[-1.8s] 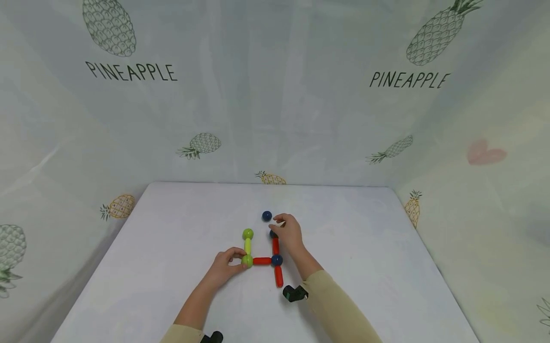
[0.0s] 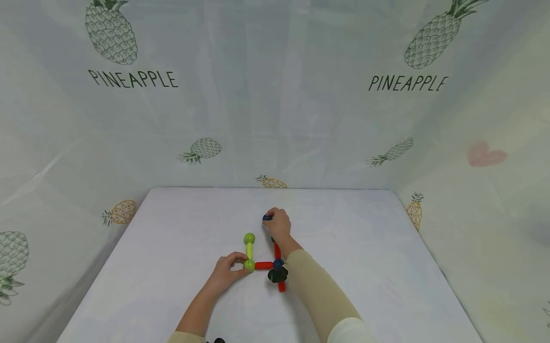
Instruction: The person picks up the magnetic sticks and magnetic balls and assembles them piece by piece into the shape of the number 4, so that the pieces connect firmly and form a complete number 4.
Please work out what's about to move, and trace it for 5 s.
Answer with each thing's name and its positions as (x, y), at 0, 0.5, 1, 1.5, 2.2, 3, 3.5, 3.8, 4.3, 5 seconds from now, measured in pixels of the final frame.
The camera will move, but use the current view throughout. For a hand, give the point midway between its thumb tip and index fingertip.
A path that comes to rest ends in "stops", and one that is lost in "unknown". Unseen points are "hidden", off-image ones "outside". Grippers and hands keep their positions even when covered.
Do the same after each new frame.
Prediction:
dark blue magnetic ball: (267, 219) (267, 219) (267, 221) (269, 224) (273, 230) (277, 240) (283, 249) (284, 253) (284, 261) (283, 272)
right hand: (266, 221) (267, 222) (267, 225) (269, 226) (272, 232) (274, 242) (279, 252) (281, 255) (280, 265) (279, 278)

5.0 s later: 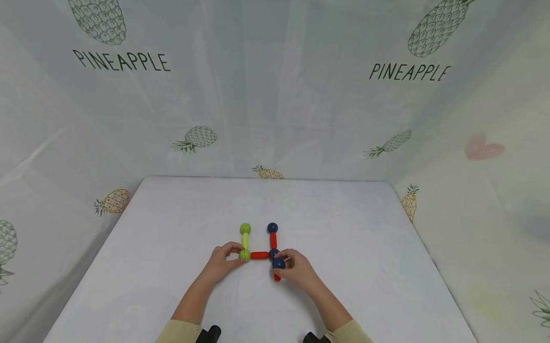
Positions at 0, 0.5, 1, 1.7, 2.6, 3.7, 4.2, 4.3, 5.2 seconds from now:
dark blue magnetic ball: (278, 264) (279, 271) (279, 274) (279, 284) (276, 286) (276, 284) (276, 278) (277, 276) (278, 272)
red, green and blue magnetic stick-and-ball assembly: (260, 255) (260, 256) (260, 255) (260, 256) (260, 255) (261, 253) (262, 248) (262, 246) (263, 243)
left hand: (244, 258) (244, 258) (244, 258) (244, 258) (244, 258) (244, 257) (246, 251) (246, 249) (249, 244)
right hand: (275, 270) (275, 276) (275, 281) (273, 291) (272, 293) (272, 287) (273, 280) (274, 278) (277, 273)

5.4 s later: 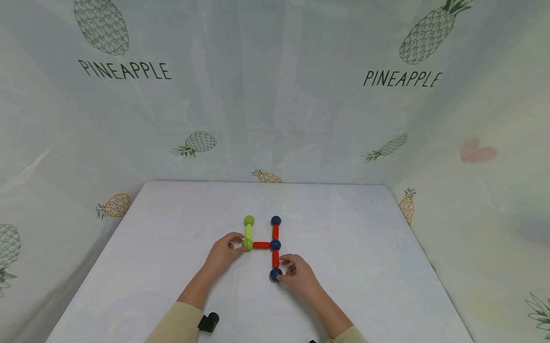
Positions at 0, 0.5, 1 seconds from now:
right hand: (278, 273) (297, 258) (316, 242)

